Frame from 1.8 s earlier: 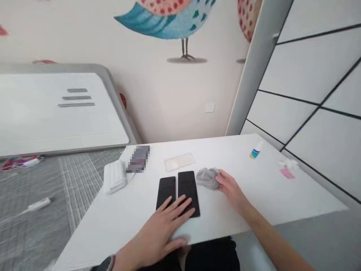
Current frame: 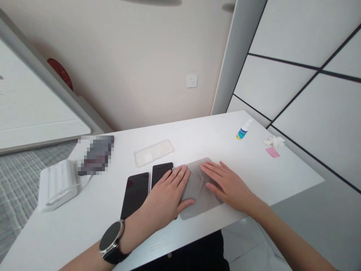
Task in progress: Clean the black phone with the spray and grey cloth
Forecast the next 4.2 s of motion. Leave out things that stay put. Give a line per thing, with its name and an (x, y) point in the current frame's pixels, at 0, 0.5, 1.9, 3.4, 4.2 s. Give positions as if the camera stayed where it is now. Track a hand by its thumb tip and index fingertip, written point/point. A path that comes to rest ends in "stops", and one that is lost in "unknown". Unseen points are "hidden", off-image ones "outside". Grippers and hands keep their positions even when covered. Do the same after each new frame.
grey cloth: (197, 187) (199, 179) (196, 181) (196, 181) (228, 157)
small spray bottle: (243, 131) (243, 131) (217, 180) (235, 135) (235, 135)
black phone: (162, 181) (162, 181) (162, 181) (162, 181) (176, 197)
left hand: (195, 201)/(191, 172) (191, 195)/(187, 168) (182, 192)/(187, 176) (150, 240)/(158, 211) (179, 244)/(171, 207)
right hand: (208, 184)/(199, 167) (212, 172)/(206, 158) (207, 182)/(199, 173) unknown

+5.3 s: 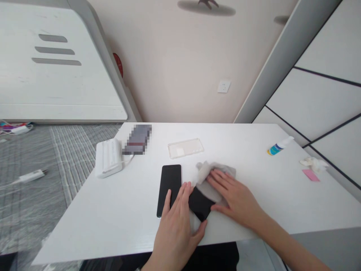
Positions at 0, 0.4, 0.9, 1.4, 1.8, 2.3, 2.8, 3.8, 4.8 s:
grey cloth: (214, 181) (216, 168) (208, 178) (203, 197) (203, 195) (203, 189) (209, 175) (204, 199) (221, 176)
black phone: (206, 195) (207, 191) (209, 194) (211, 190) (210, 187) (209, 190) (209, 193) (210, 185) (207, 192)
right hand: (204, 226)/(201, 187) (205, 225)/(205, 181) (200, 224)/(198, 184) (207, 256)/(197, 198) outside/(195, 207) (195, 251)/(194, 192) (204, 208)/(207, 174) (199, 268)/(197, 208) (211, 206)/(213, 176)

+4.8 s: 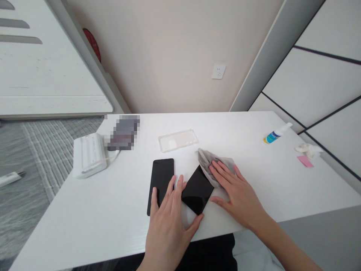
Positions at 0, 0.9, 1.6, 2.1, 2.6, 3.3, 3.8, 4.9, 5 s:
grey cloth: (216, 167) (205, 164) (208, 163) (216, 180) (204, 194) (201, 191) (208, 164) (211, 186) (215, 170)
black phone: (202, 185) (202, 188) (203, 185) (202, 184) (205, 180) (205, 178) (204, 186) stops
right hand: (206, 199)/(208, 168) (188, 210)/(193, 169) (193, 204)/(198, 167) (210, 216)/(210, 178) outside/(191, 202) outside/(187, 201) (191, 203)/(197, 167) (214, 218)/(208, 185) (214, 195)/(211, 170)

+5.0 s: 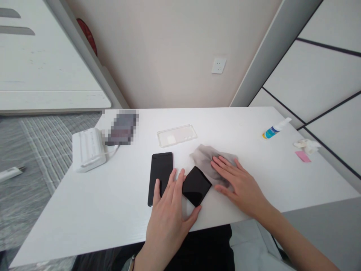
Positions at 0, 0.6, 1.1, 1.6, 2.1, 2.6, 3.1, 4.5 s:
grey cloth: (213, 164) (207, 182) (201, 187) (198, 183) (197, 183) (203, 170) (212, 159) (205, 179)
right hand: (212, 188)/(209, 164) (206, 216)/(201, 180) (194, 240)/(188, 187) (191, 252)/(185, 189) (197, 245)/(188, 187) (200, 209)/(197, 172) (202, 209)/(200, 169) (193, 214)/(192, 174)

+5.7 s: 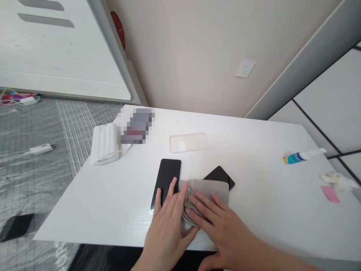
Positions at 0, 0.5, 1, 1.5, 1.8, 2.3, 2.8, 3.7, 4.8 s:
grey cloth: (205, 198) (201, 199) (209, 176) (208, 172) (211, 187) (208, 197) (215, 181) (210, 204) (215, 186)
black phone: (212, 187) (207, 190) (204, 195) (204, 196) (207, 202) (208, 211) (209, 204) (205, 212) (207, 207)
left hand: (191, 218)/(187, 186) (196, 217)/(186, 185) (196, 215)/(187, 185) (195, 210)/(187, 193) (192, 215)/(198, 207) (201, 218)/(201, 228) (202, 216)/(200, 228) (198, 219)/(199, 230) (197, 217)/(200, 226)
right hand: (203, 267)/(191, 203) (195, 258)/(188, 197) (202, 210)/(196, 177) (210, 186)/(200, 175) (217, 192)/(207, 184) (218, 203)/(202, 198) (219, 209)/(208, 176) (216, 227)/(202, 199) (213, 230)/(205, 182)

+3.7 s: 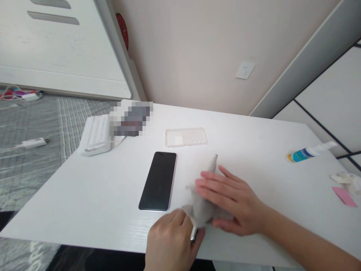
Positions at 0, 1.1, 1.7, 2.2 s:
grey cloth: (205, 199) (212, 179) (214, 177) (214, 183)
black phone: (200, 211) (204, 206) stops
left hand: (191, 218)/(193, 232) (191, 217)/(195, 227) stops
right hand: (212, 226)/(197, 194) (209, 230)/(201, 176) (210, 222)/(204, 167) (212, 232)/(202, 174)

